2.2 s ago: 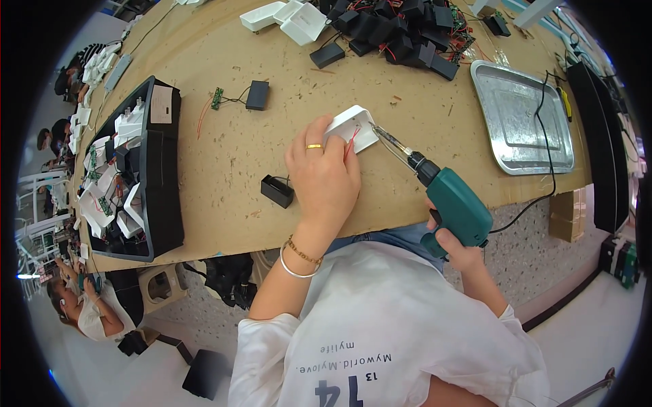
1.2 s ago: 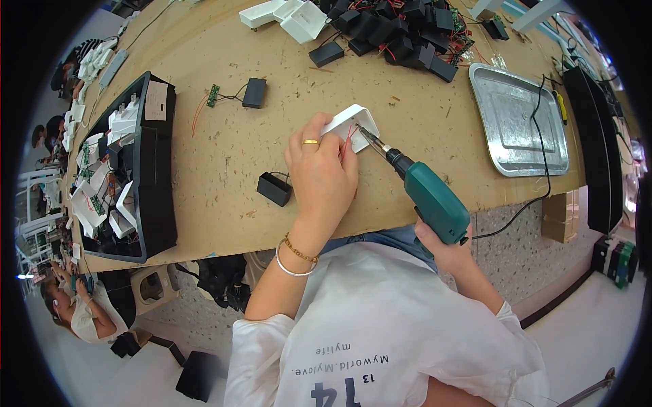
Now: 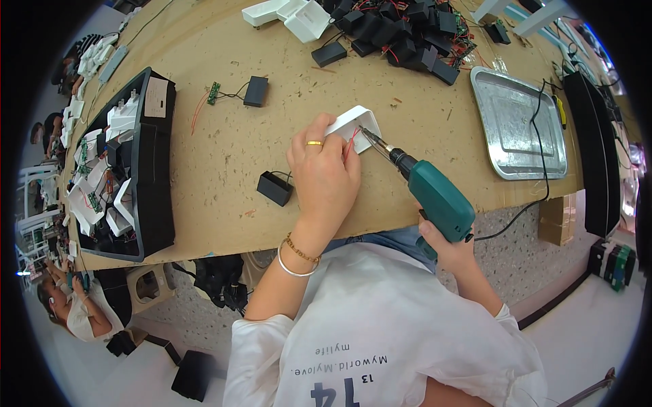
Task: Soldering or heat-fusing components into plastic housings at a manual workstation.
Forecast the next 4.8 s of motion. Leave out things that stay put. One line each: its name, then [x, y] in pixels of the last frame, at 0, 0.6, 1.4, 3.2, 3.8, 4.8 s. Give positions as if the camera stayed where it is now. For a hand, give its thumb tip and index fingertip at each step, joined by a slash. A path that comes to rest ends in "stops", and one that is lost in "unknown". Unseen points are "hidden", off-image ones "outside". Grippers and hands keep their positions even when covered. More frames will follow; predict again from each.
green soldering gun: [437, 196] [444, 202] [451, 208] [429, 196] [430, 193] [449, 206]
white plastic housing: hidden hidden [349, 132] [361, 124] hidden [347, 131]
right hand: [419, 225]/[421, 211] [423, 230]/[422, 202] [429, 236]/[424, 204] [411, 225]/[417, 201] [411, 221]/[417, 197] [427, 233]/[425, 202]

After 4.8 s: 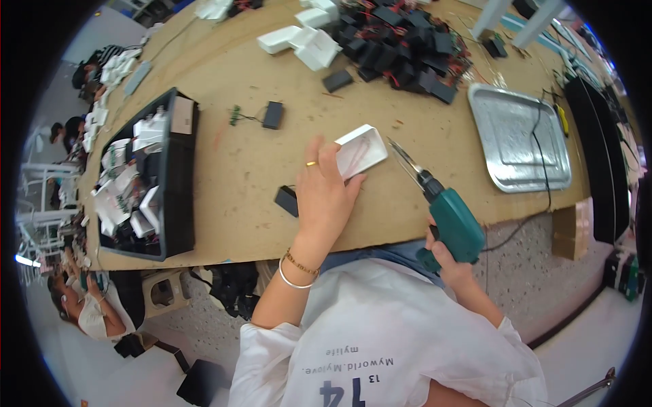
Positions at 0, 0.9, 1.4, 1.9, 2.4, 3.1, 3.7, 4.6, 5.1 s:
green soldering gun: [453, 221] [454, 221] [456, 219] [461, 212] [460, 210] [465, 215] [464, 220] [453, 250] [443, 245]
white plastic housing: [278, 40] [294, 40] [309, 135] [352, 182] [352, 182] [352, 178] [335, 167] [363, 167] [362, 170]
black module with wired circuit board: [273, 115] [273, 115] [273, 115] [273, 115] [288, 112] [332, 272] [343, 271] [281, 211] [281, 211]
left hand: [352, 172]/[336, 147] [278, 38]/[259, 45] [299, 103]/[293, 87] [234, 113]/[219, 101] [237, 150]/[247, 133] [340, 203]/[339, 204] [289, 197]/[294, 200] [360, 182]/[356, 184] [354, 189]/[350, 191]
right hand: [432, 247]/[432, 218] [431, 241]/[433, 222] [434, 239]/[434, 214] [440, 235]/[437, 211] [439, 233]/[437, 211] [442, 238]/[440, 213] [440, 245]/[436, 217] [428, 270]/[434, 235] [423, 264]/[427, 237]

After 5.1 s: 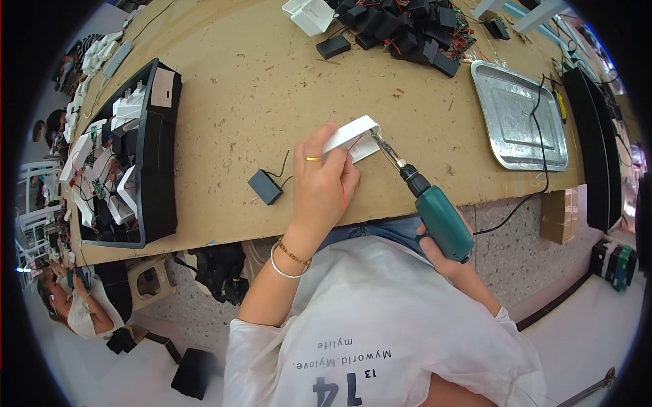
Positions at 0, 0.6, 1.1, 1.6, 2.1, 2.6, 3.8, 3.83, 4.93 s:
green soldering gun: [441, 220] [435, 215] [435, 215] [430, 214] [432, 214] [433, 212] [441, 210] [441, 211] [435, 207]

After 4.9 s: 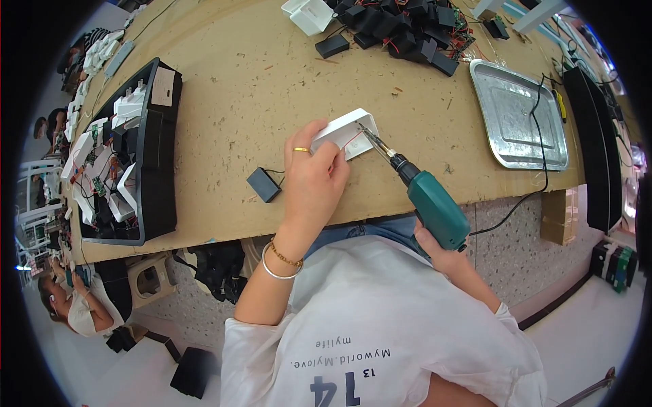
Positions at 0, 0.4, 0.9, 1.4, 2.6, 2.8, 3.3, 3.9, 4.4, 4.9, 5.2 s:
green soldering gun: [435, 206] [436, 206] [435, 205] [435, 205] [439, 204] [439, 204] [445, 206] [457, 217] [461, 220] [440, 221] [435, 211]
right hand: [413, 232]/[418, 213] [413, 232]/[419, 208] [413, 232]/[419, 208] [414, 232]/[420, 208] [418, 229]/[423, 217] [418, 228]/[424, 217] [422, 232]/[428, 217] [432, 244]/[431, 213] [436, 248]/[430, 211] [418, 242]/[422, 214] [413, 236]/[418, 211]

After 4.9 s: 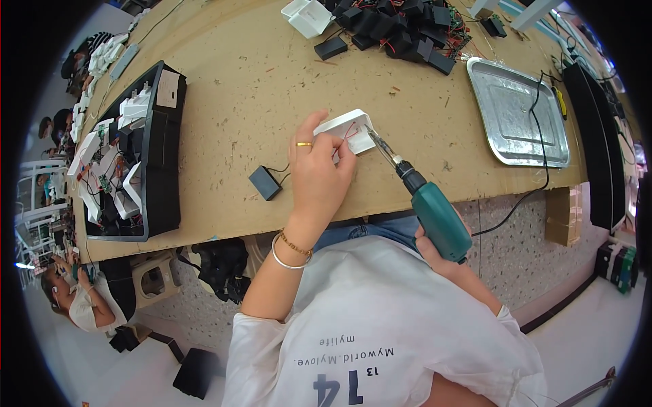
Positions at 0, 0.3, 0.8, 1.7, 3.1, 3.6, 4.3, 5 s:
green soldering gun: [439, 219] [433, 209] [429, 208] [429, 207] [429, 200] [433, 200] [458, 206] [455, 189]
white plastic housing: [345, 133] [348, 137] [349, 136] [349, 134] [349, 134] [351, 134] [346, 135] [90, 131]
black module with wired circuit board: [265, 182] [265, 182] [265, 182] [265, 182] [265, 182] [265, 182] [265, 182] [122, 170]
right hand: [417, 240]/[421, 212] [412, 234]/[417, 209] [409, 233]/[415, 204] [408, 233]/[415, 205] [409, 227]/[415, 204] [413, 225]/[419, 206] [437, 231]/[431, 200] [438, 210]/[434, 184]

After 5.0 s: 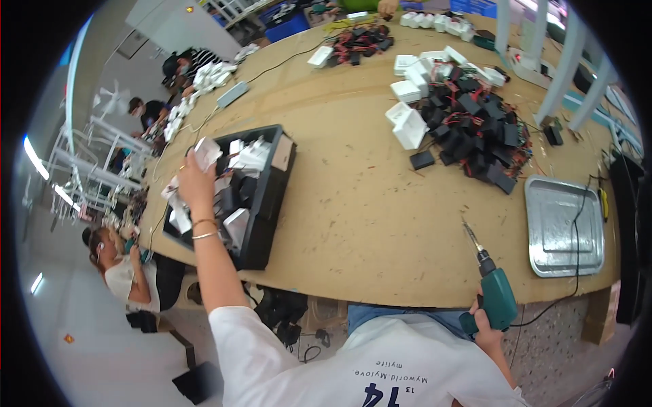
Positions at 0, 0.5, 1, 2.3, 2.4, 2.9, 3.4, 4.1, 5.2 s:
green soldering gun: [496, 295] [497, 294] [509, 285] [511, 286] [513, 286] [511, 286] [508, 296] [485, 311] [481, 303]
white plastic housing: [206, 155] [221, 156] stops
white plastic housing: [411, 130] [413, 132] [427, 241] [429, 246] [429, 246] [429, 246] [429, 243] [436, 240] [438, 238]
black module with wired circuit board: hidden hidden hidden [328, 232] [321, 230] [317, 233] [359, 267] stops
left hand: [215, 164]/[191, 153] [405, 121]/[380, 111] [420, 246]/[421, 225] [332, 217]/[335, 209] [332, 225]/[329, 212] [374, 234]/[369, 227] [426, 255]/[419, 252] [432, 247]/[427, 246] [433, 247]/[429, 243]
right hand: [479, 311]/[481, 289] [475, 310]/[479, 293] [488, 303]/[488, 282] [491, 301]/[492, 280] [492, 300]/[494, 279] [490, 301]/[492, 279] [485, 313]/[487, 288] [463, 325]/[473, 302] [463, 322]/[472, 307]

